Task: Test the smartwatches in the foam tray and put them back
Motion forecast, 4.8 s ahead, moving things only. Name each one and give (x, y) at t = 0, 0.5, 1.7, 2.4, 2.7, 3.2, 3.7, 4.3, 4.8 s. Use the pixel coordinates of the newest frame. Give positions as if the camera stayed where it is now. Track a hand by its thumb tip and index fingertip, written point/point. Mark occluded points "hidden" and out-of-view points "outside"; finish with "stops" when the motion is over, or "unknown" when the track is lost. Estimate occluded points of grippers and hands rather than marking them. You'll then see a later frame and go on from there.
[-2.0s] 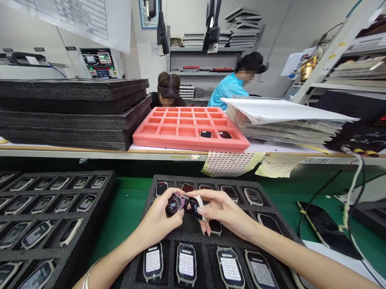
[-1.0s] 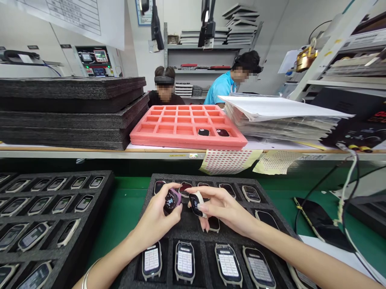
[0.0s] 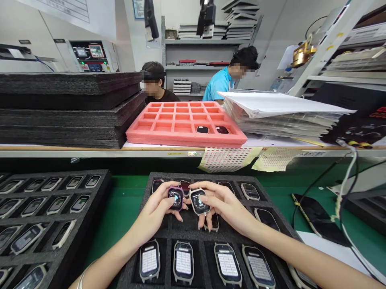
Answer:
purple smartwatch: (175, 198) (171, 199) (172, 205) (171, 203) (169, 204) (177, 201) (177, 201) (173, 207) (173, 207)
silver smartwatch: (200, 201) (195, 201) (197, 208) (197, 207) (197, 209) (197, 203) (200, 203) (197, 206) (198, 208)
left hand: (176, 195)/(182, 184) (182, 203)/(181, 190) (179, 211)/(184, 197) (178, 208)/(182, 194) (178, 209)/(181, 194) (178, 195)/(184, 186) (178, 197)/(184, 185) (180, 212)/(186, 198) (180, 213)/(186, 199)
right hand: (199, 195)/(189, 187) (198, 200)/(189, 189) (196, 210)/(185, 196) (196, 210)/(184, 195) (198, 210)/(186, 196) (197, 199)/(186, 188) (197, 198)/(187, 185) (197, 207)/(184, 193) (197, 211)/(184, 194)

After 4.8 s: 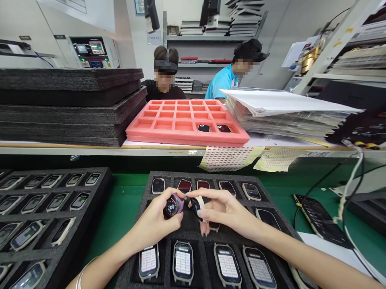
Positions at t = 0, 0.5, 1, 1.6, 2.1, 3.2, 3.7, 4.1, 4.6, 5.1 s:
purple smartwatch: (173, 206) (172, 206) (171, 204) (169, 203) (172, 198) (170, 203) (171, 205) (172, 206) (170, 203) (170, 203)
left hand: (180, 213)/(186, 199) (180, 212)/(184, 198) (179, 209)/(182, 194) (179, 208)/(180, 193) (183, 202)/(181, 187) (179, 207)/(181, 194) (178, 210)/(184, 196) (179, 212)/(185, 197) (177, 208)/(181, 192) (178, 207)/(181, 192)
right hand: (197, 212)/(184, 194) (199, 212)/(185, 195) (199, 212)/(185, 193) (202, 212)/(187, 190) (200, 200)/(188, 188) (200, 206)/(186, 188) (201, 209)/(186, 189) stops

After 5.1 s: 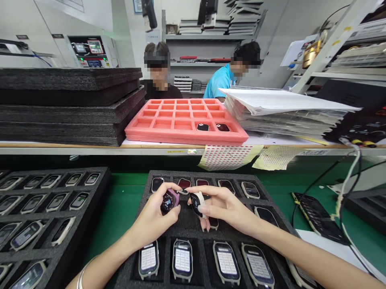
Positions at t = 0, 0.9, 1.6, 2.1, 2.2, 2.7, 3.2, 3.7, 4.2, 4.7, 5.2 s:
purple smartwatch: (169, 201) (168, 199) (168, 199) (175, 197) (175, 197) (175, 198) (175, 199) (167, 198) (156, 220) stops
silver smartwatch: (198, 204) (199, 203) (197, 204) (198, 199) (199, 200) (201, 201) (202, 198) (203, 193) (217, 194) (244, 209) (276, 225)
left hand: (177, 205)/(180, 190) (176, 204)/(178, 189) (177, 202)/(179, 189) (175, 194)/(180, 181) (175, 195)/(181, 181) (174, 196)/(182, 181) (181, 195)/(183, 184) (177, 207)/(171, 180) (215, 219)/(212, 218) (224, 228)/(220, 218) (225, 221)/(219, 201)
right hand: (198, 209)/(185, 188) (199, 206)/(185, 186) (199, 206)/(184, 188) (200, 198)/(187, 185) (200, 198)/(188, 181) (199, 198)/(188, 181) (200, 194)/(190, 179) (203, 186)/(193, 175) (222, 191)/(209, 172) (252, 213)/(230, 183) (292, 227)/(255, 189)

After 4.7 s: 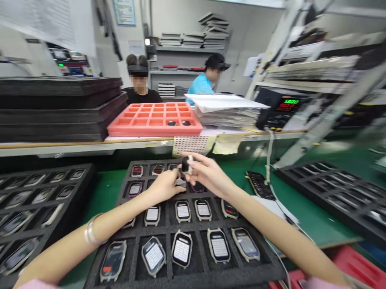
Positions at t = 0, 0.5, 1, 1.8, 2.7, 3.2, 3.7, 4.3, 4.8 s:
silver smartwatch: (186, 165) (198, 166) (191, 176) (188, 182) (190, 183) (190, 182) (190, 183) stops
silver smartwatch: (180, 183) (167, 175) (167, 185) (169, 184) (164, 185) (161, 180) (162, 183) (168, 184) (168, 184)
left hand: (184, 188)/(182, 182) (175, 172)/(177, 166) (177, 187)/(178, 176) (174, 188)/(177, 174) (171, 188)/(174, 174) (169, 183)/(171, 171) (170, 185)/(172, 173) (170, 180)/(174, 174) (170, 182)/(174, 174)
right hand: (188, 164)/(181, 152) (203, 164)/(191, 151) (196, 173)/(184, 164) (190, 181)/(180, 169) (193, 182)/(181, 170) (194, 181)/(182, 168) (195, 180)/(182, 169) (193, 167)/(183, 175) (190, 175)/(184, 168)

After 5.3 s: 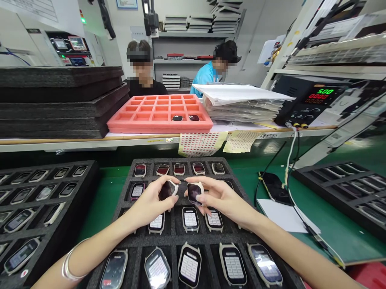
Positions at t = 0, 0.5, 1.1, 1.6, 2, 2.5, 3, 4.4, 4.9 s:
left hand: (179, 195)/(181, 183) (177, 195)/(180, 181) (174, 198)/(180, 186) (173, 195)/(177, 184) (173, 196)/(178, 184) (174, 197)/(180, 186) (174, 196)/(178, 184) (173, 189)/(180, 177) (168, 184)/(173, 169)
right hand: (196, 196)/(185, 179) (200, 194)/(187, 174) (200, 193)/(186, 175) (201, 190)/(188, 174) (202, 192)/(188, 175) (202, 195)/(188, 176) (201, 194)/(188, 175) (200, 189)/(189, 172) (196, 211)/(188, 171)

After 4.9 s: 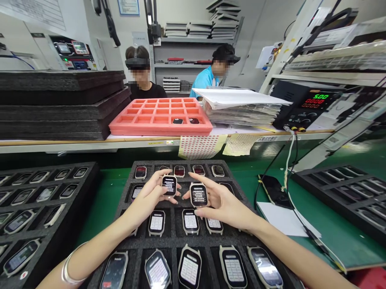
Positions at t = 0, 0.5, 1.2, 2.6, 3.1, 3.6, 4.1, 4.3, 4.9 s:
silver smartwatch: (198, 195) (182, 186) (183, 191) (183, 191) hidden hidden hidden hidden hidden
silver smartwatch: (169, 185) (166, 186) (164, 189) hidden hidden (162, 191) stops
purple smartwatch: hidden hidden (205, 191) (197, 167) (195, 177) stops
silver smartwatch: (227, 189) (227, 189) (225, 192) (221, 161) (226, 176) (226, 179) (228, 182) stops
left hand: (169, 186)/(173, 171) (174, 181)/(175, 173) (174, 197)/(172, 176) (201, 152)/(200, 156) (208, 179)/(208, 169) (203, 182)/(206, 163) (204, 184)/(207, 168) (204, 185)/(208, 170) (202, 183)/(205, 167)
right hand: (196, 213)/(189, 174) (181, 196)/(175, 179) (222, 189)/(220, 187) (224, 158)/(214, 146) (230, 176)/(214, 160) (227, 183)/(217, 167) (228, 185)/(218, 168) stops

